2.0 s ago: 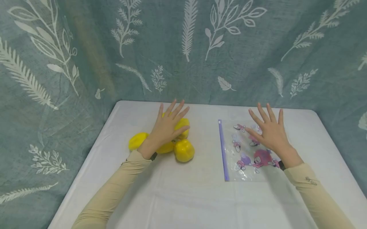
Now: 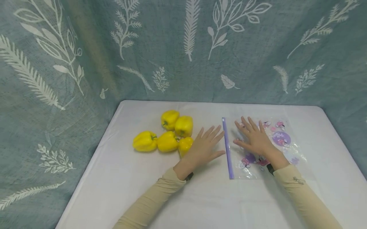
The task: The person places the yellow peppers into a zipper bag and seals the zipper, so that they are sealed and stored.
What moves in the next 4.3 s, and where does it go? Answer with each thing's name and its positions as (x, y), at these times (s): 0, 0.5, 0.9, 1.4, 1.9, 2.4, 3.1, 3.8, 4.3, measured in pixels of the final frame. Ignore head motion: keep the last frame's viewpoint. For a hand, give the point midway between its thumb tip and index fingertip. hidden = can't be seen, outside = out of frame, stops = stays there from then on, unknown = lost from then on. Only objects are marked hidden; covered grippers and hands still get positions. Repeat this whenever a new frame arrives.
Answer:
left hand: (216, 141) (220, 148) (219, 150) unknown

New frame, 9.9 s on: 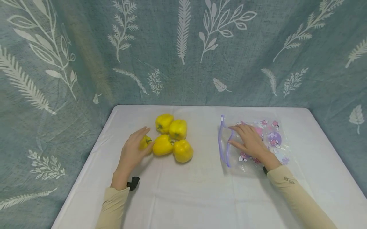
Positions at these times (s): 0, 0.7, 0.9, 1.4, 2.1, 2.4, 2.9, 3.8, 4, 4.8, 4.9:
yellow bell pepper: (143, 144) (141, 145) (140, 145) (141, 147) (138, 147) (138, 144) (142, 139) (161, 136) (164, 136) (178, 132) (180, 132)
left hand: (146, 136) (135, 140) (136, 141) (134, 145) (131, 144) (131, 143) (135, 138) (154, 136) (158, 135) (172, 132) (174, 132)

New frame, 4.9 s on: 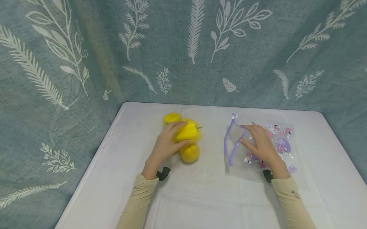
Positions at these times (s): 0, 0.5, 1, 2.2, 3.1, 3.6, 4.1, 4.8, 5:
yellow bell pepper: (188, 132) (195, 132) (202, 134) (217, 136) (225, 144) (228, 147) (233, 149) stops
left hand: (182, 131) (189, 131) (196, 132) (211, 134) (219, 141) (221, 144) stops

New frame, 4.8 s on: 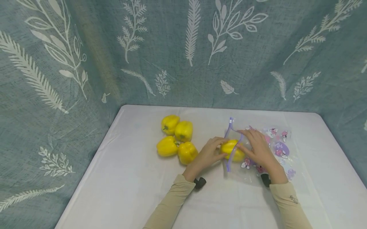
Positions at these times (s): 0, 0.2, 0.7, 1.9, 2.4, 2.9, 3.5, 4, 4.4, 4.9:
yellow bell pepper: (233, 151) (233, 151) (237, 153) (245, 154) stops
left hand: (220, 146) (220, 146) (222, 146) (228, 150) (229, 150) (225, 147) (221, 145) (209, 142) (197, 139) (184, 139)

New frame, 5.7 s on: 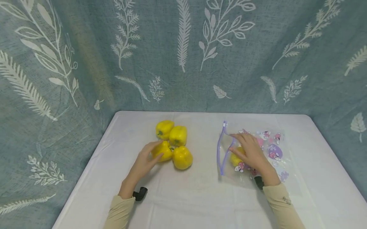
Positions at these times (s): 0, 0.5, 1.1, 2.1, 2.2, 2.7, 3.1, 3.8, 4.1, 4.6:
yellow bell pepper: (162, 151) (163, 152) (162, 152) (160, 151) (159, 151) (160, 147) (164, 144) (175, 139) (182, 138) (195, 141)
left hand: (157, 147) (154, 150) (154, 152) (151, 151) (150, 151) (150, 148) (154, 145) (166, 139) (172, 139) (185, 142)

